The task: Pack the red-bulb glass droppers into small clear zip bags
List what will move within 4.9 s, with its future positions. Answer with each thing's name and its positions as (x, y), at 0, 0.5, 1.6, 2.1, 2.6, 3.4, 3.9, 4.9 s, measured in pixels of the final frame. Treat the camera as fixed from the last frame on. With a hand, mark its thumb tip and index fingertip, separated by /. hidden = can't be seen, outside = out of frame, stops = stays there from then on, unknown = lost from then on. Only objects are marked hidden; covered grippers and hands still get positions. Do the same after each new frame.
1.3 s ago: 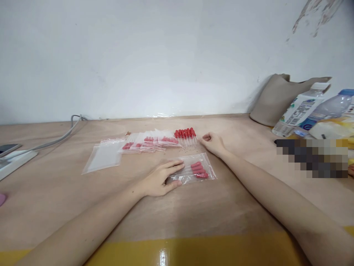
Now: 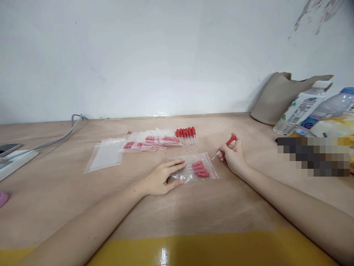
clear zip bag: (194, 168) (194, 167) (193, 166) (192, 166) (192, 167) (193, 166) (194, 165) (216, 125)
clear zip bag: (107, 154) (107, 154) (107, 154) (107, 154) (107, 154) (107, 154) (107, 154) (99, 156)
red-bulb glass dropper: (225, 147) (206, 154) (198, 157) (192, 161) (192, 161) (190, 160) (188, 161) hidden
left hand: (182, 183)/(187, 165) (181, 182)/(188, 163) (182, 182)/(188, 163) (182, 181)/(188, 163) (182, 181)/(189, 163) (181, 181)/(189, 165) (182, 181)/(189, 165) (125, 147)/(117, 140)
right hand: (218, 147)/(229, 134) (214, 149)/(215, 148) (206, 156)/(207, 153) (203, 161)/(199, 158) (201, 159)/(202, 160) (201, 156)/(199, 157) (205, 151)/(202, 152) (224, 133)/(223, 132)

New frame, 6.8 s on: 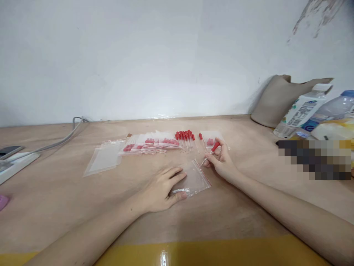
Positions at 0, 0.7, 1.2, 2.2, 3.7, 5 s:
red-bulb glass dropper: (211, 153) (212, 155) (201, 169) (189, 182) (192, 179) (192, 179)
red-bulb glass dropper: (201, 140) (201, 140) (201, 140) (201, 140) (215, 150) (192, 175)
right hand: (206, 152)/(214, 139) (212, 151)/(216, 144) (208, 172)/(210, 166) (206, 180)/(197, 181) (209, 150)/(219, 137) (201, 169)/(207, 174)

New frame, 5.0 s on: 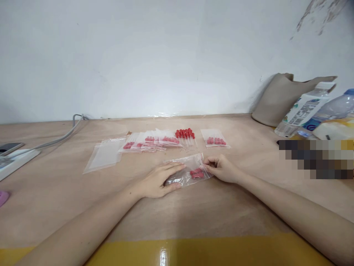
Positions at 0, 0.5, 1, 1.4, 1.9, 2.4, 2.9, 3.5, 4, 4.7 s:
red-bulb glass dropper: hidden (194, 139) (201, 135) (216, 151) (201, 166) (190, 169) stops
red-bulb glass dropper: hidden hidden hidden hidden hidden hidden (191, 137) (204, 133) (209, 152) (201, 162)
right hand: (201, 167)/(207, 173) (200, 144)/(199, 138) (199, 139)/(204, 124) (212, 150)/(220, 139) (209, 166)/(205, 163) (203, 163)/(199, 167) (191, 136)/(192, 130) (203, 133)/(205, 122) (209, 149)/(218, 143) (206, 163)/(208, 160)

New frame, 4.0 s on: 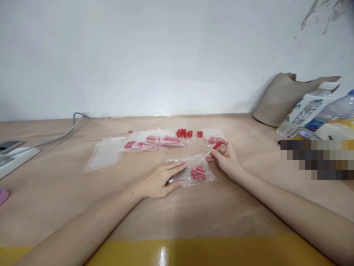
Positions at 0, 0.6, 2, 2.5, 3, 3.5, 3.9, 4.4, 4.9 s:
red-bulb glass dropper: (211, 151) (203, 162) (189, 168) (189, 168) (189, 168) (189, 168) hidden hidden hidden
red-bulb glass dropper: hidden hidden hidden (216, 148) (213, 151) (200, 161) (197, 162) (190, 162) (187, 164)
right hand: (210, 149)/(219, 143) (207, 163)/(209, 160) unknown

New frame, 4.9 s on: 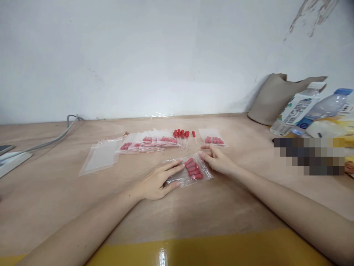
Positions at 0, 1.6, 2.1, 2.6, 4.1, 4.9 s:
clear zip bag: (189, 170) (203, 133) stops
clear zip bag: (102, 156) hidden (107, 143) (186, 173) (184, 169) (183, 169)
red-bulb glass dropper: (194, 138) (194, 138) (194, 134) (212, 145) (196, 169) (185, 177)

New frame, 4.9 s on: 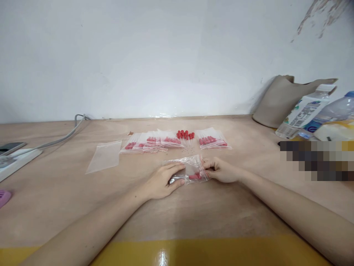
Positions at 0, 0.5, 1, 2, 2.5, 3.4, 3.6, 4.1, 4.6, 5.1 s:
red-bulb glass dropper: hidden hidden (188, 138) (204, 161) (194, 171) (190, 173) stops
red-bulb glass dropper: hidden hidden hidden (193, 140) (193, 140) (193, 140) (193, 140) (194, 138) (218, 149) (216, 149)
left hand: (185, 181)/(189, 167) (184, 180)/(181, 178) (178, 182)/(179, 180) (183, 183)/(187, 165) (183, 182)/(188, 165) (183, 184)/(188, 170) (183, 183)/(182, 176) (183, 183)/(184, 171) (184, 183)/(187, 166) (184, 183)/(187, 166)
right hand: (200, 174)/(199, 180) (199, 145)/(200, 146) (184, 137)/(186, 138) (210, 161)/(209, 157) (204, 171)/(199, 163) (201, 156)/(204, 157) (198, 143)/(201, 144) (191, 141)/(192, 139) (212, 147)/(223, 137) (215, 147)/(224, 144)

